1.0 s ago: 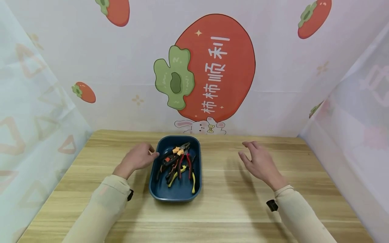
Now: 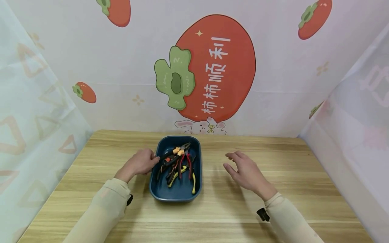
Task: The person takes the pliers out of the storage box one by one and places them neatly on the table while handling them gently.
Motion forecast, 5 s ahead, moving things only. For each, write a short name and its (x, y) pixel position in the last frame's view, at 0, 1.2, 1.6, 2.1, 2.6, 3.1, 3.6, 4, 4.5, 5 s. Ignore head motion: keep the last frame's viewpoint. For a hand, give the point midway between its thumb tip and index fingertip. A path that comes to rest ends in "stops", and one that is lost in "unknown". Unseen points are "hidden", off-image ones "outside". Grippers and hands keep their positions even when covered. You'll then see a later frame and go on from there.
right hand: (223, 161) (199, 160) (192, 156) (184, 155) (179, 153) (176, 152) (172, 152) (169, 152) stops

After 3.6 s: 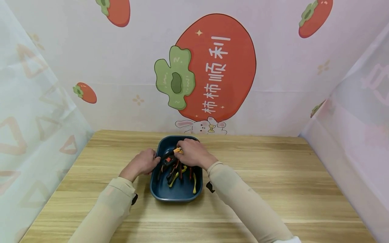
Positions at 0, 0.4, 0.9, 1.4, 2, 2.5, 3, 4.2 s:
right hand: (173, 152) (170, 152) (169, 152) (169, 153) (167, 153) (166, 157) (162, 158) (162, 161)

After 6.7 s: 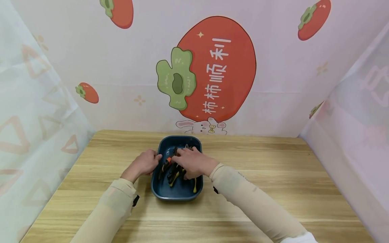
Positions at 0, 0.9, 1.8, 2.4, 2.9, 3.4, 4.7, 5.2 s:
black-handled pliers with light orange collars: (185, 157) (185, 158) (183, 159) (180, 160) (180, 160) (183, 157) (200, 150) (209, 152)
right hand: (174, 171) (177, 162) (176, 163) (176, 158) (173, 161) (175, 161) (195, 155) (205, 155)

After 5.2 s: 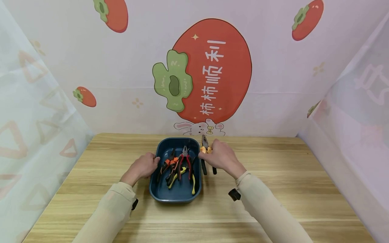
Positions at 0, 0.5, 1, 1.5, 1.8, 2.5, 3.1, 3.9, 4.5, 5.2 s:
black-handled pliers with light orange collars: (207, 153) (213, 153) (219, 156) (219, 159) (218, 160) (216, 161) (215, 158) stops
right hand: (202, 156) (210, 157) (215, 161) (215, 164) (214, 163) (212, 165) (210, 163) (210, 163) (210, 163) (209, 160)

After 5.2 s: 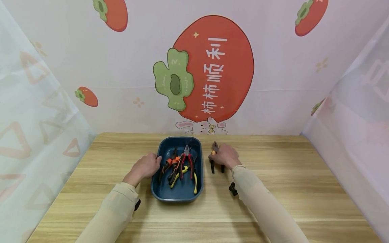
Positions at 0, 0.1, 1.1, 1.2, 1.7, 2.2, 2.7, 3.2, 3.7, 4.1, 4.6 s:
right hand: (211, 159) (211, 158) (211, 157) (212, 157) (212, 157) (214, 157) (217, 158) (214, 157) (205, 156) (196, 154) (186, 153)

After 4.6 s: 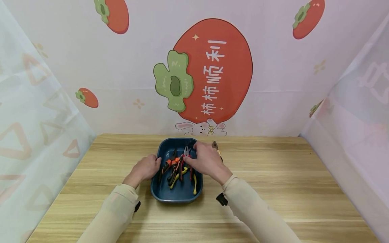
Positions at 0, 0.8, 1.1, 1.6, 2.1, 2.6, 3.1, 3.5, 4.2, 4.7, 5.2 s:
right hand: (186, 154) (179, 159) (177, 158) (174, 158) (174, 157) (175, 159) stops

